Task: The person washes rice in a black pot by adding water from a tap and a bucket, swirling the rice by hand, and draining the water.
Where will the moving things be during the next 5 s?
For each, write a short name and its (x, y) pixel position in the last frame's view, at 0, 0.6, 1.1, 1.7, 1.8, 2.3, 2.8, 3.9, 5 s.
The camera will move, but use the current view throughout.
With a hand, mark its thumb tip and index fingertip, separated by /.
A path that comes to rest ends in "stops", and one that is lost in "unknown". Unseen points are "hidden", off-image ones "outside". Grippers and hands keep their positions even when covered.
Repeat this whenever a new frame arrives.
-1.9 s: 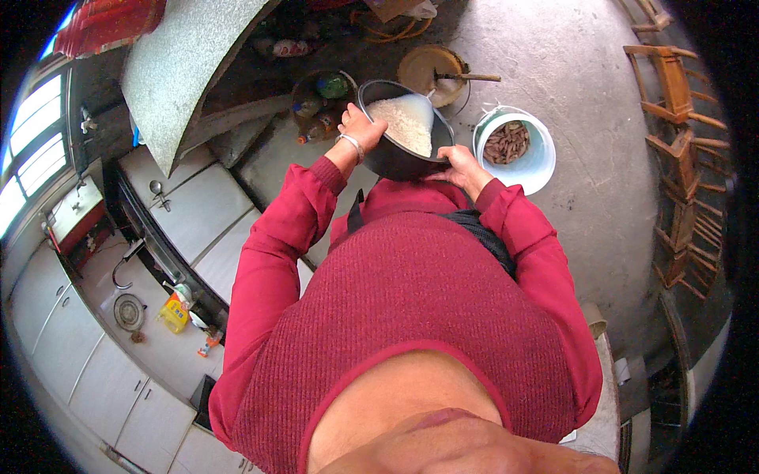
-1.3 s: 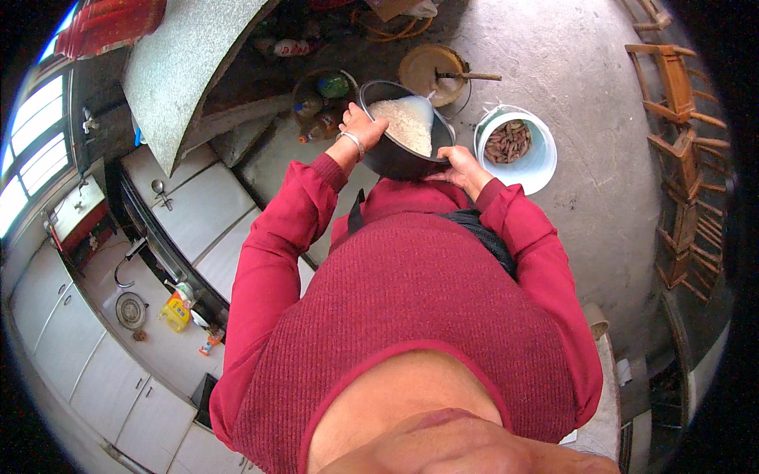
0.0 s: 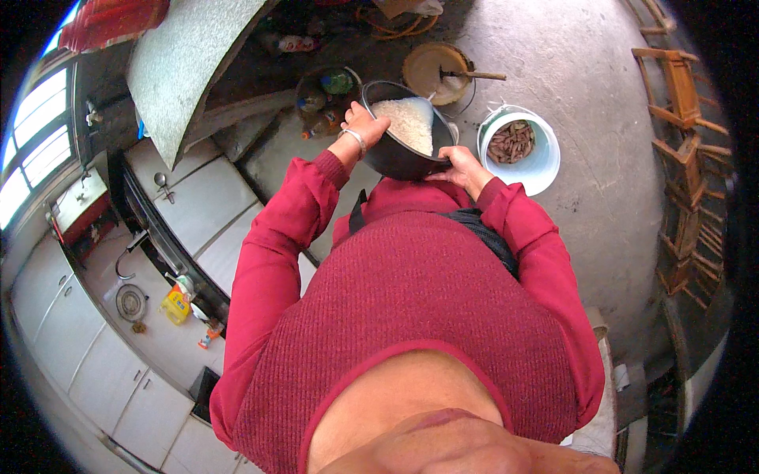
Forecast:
black pot of rice: (407, 130) (405, 122) (399, 132) (390, 124) (388, 125) (381, 139) (423, 246) (449, 333) (377, 292)
white plastic tap handle: (93, 116) (93, 116) (93, 116) (93, 116) (93, 116) (93, 116) (93, 116) outside outside
left hand: (385, 121)/(352, 103) (378, 153)/(352, 127) (395, 171)/(383, 154) (412, 175)/(399, 163) (411, 173)/(398, 161) (417, 205)/(390, 186) (423, 293)/(417, 277) (422, 360)/(411, 334) (364, 336)/(348, 298)
right hand: (438, 155)/(431, 152) (451, 142)/(444, 128) (445, 116)/(431, 106) (422, 84)/(395, 74) (414, 77)/(387, 69) (417, 42)/(382, 37) (588, 173)/(547, 126) (549, 392)/(471, 369) (86, 200)/(76, 190)

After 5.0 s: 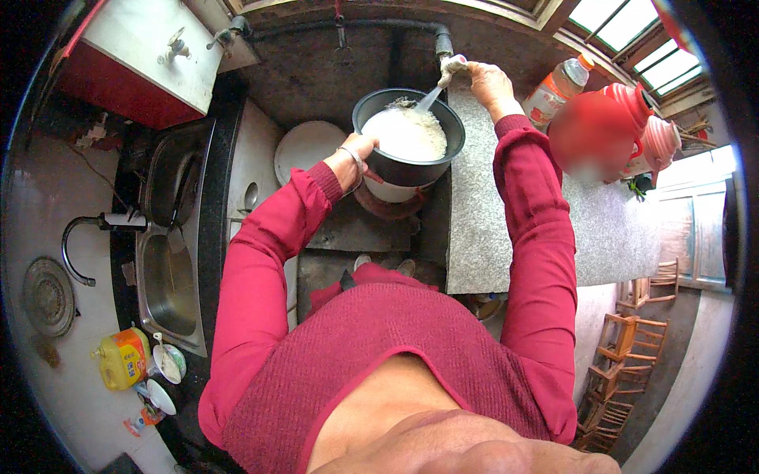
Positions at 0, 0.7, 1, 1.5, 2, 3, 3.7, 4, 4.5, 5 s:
black pot of rice: (409, 135) (406, 124) (404, 122) (401, 119) (388, 134) (414, 271) (454, 344) (459, 345) (462, 338) (456, 332)
white plastic tap handle: (459, 63) (456, 52) (455, 50) (453, 46) (437, 39) stops
left hand: (380, 145)/(378, 141) (378, 131)/(378, 131) (377, 129)/(376, 130) (374, 129)/(374, 129) (353, 150)/(358, 137) (366, 279)/(381, 243) (414, 331)/(437, 297) (420, 328)/(437, 287) (427, 319)/(444, 281) (425, 308)/(453, 284)
right hand: (476, 74)/(466, 66) (471, 61)/(460, 53) (470, 57)/(459, 51) (454, 50)/(454, 54) (384, 103)/(377, 99) (390, 259)/(387, 251) (410, 361)/(410, 346) (438, 328)/(441, 315) (415, 359)/(416, 338) (443, 334)/(456, 312)

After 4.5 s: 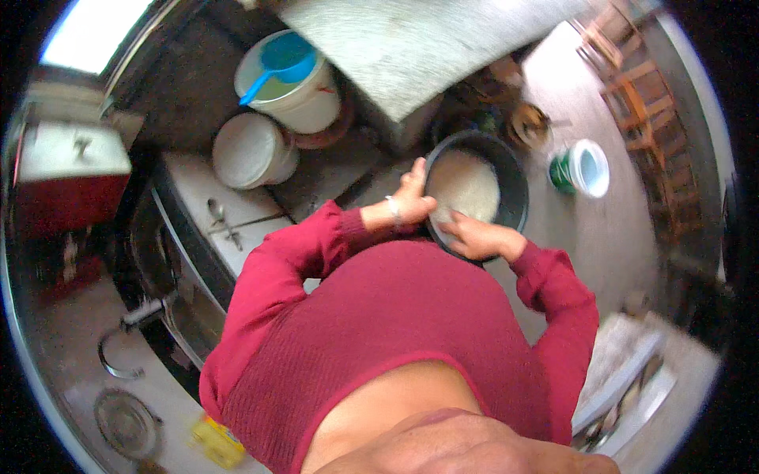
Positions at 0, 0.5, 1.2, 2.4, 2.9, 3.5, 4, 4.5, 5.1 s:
black pot of rice: (476, 194) (466, 193) (477, 194) (550, 226) (565, 230) (586, 204) (593, 182) (608, 188) (632, 227)
left hand: (432, 201)/(420, 159) (421, 193)/(429, 155) (433, 188)/(447, 156) (519, 221)/(529, 188) (537, 226)/(549, 195) (560, 194)/(566, 163) (571, 170)/(569, 141) (588, 175)/(591, 148) (619, 211)/(625, 188)
right hand: (452, 245)/(439, 226) (460, 205)/(454, 178) (458, 196)/(457, 179) (522, 267)/(517, 237) (548, 228)/(548, 212) (556, 210)/(552, 203) (576, 207)/(574, 187) (596, 184)/(594, 178) (605, 228)/(601, 222)

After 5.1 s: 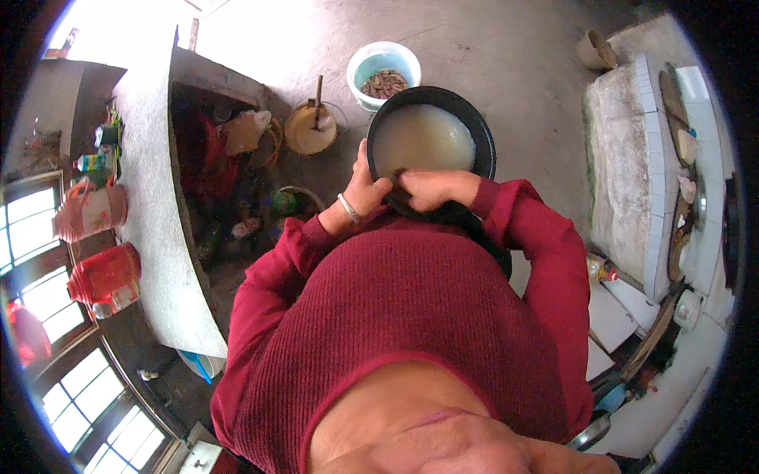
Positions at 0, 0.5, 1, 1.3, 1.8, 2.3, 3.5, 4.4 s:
black pot of rice: (431, 152) (485, 126) (529, 71) (532, 47) (549, 26) (578, 20) outside outside
left hand: (388, 179)/(369, 138) (440, 139)/(434, 99) (487, 67)/(483, 33) (493, 39)/(492, 14) (513, 17)/outside (556, 11)/outside outside outside
right hand: (408, 198)/(401, 194) (481, 153)/(473, 126) (494, 75)/(486, 70) (526, 56)/(524, 39) (515, 27)/(507, 22) (574, 37)/(564, 29) (612, 7)/(610, 10) (630, 16)/(628, 16)

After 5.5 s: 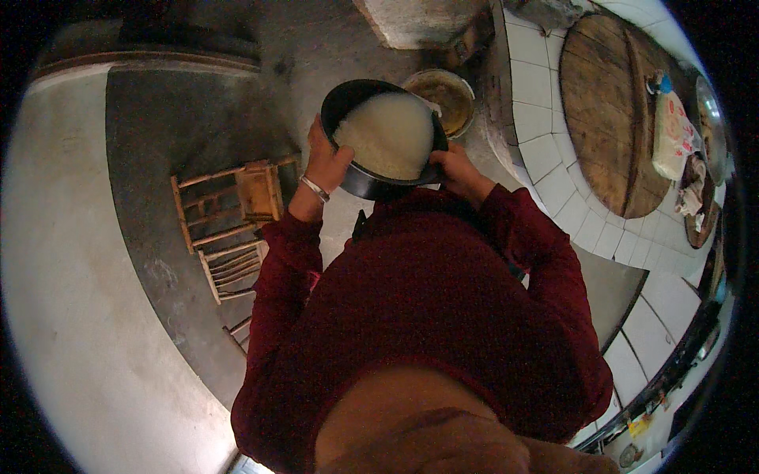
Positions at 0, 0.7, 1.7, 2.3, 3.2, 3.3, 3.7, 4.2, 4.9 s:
black pot of rice: (384, 137) (392, 133) (394, 134) (398, 134) (400, 131) (400, 131) (402, 130) (404, 130) (408, 128)
left hand: (350, 149)/(329, 110) (360, 137)/(337, 100) (360, 131)/(340, 95) (367, 128)/(349, 92) (375, 122)/(346, 83) (374, 121)/(346, 82) (378, 120)/(349, 81) (384, 121)/(354, 78) (379, 113)/(368, 79)
right hand: (428, 157)/(421, 144) (432, 160)/(427, 147) (434, 161)/(423, 146) (436, 163)/(431, 158) (437, 159)/(429, 155) (437, 159)/(430, 156) (437, 161)/(430, 156) (436, 162)/(430, 161) (441, 163)/(429, 154)

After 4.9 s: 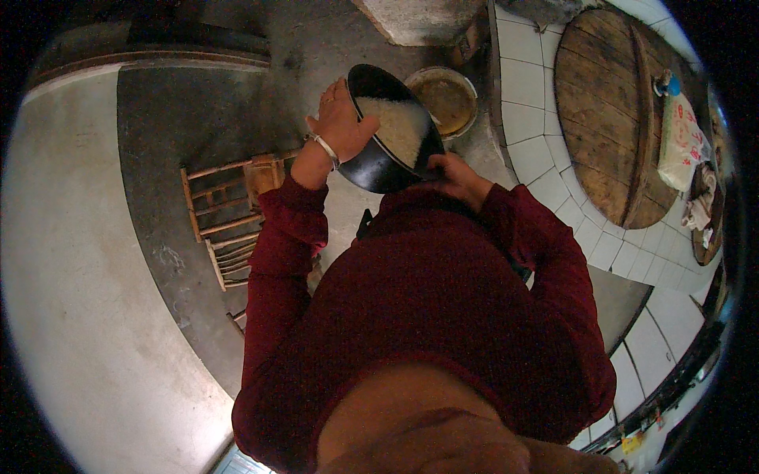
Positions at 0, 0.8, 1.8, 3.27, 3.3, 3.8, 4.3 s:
black pot of rice: (391, 129) (394, 127) (422, 177) (518, 403) (520, 405) (541, 424) (549, 438)
left hand: (361, 115)/(351, 82) (363, 112)/(355, 79) (369, 178)/(374, 137) (533, 386)/(531, 387) (536, 389)/(534, 390) (555, 413)/(554, 414) (559, 431)/(558, 431)
right hand: (426, 163)/(416, 154) (428, 161)/(420, 156) (455, 219)/(460, 200) (521, 405)/(531, 403) (521, 407)/(532, 406) (543, 414)/(549, 416) (535, 427)/(539, 421)

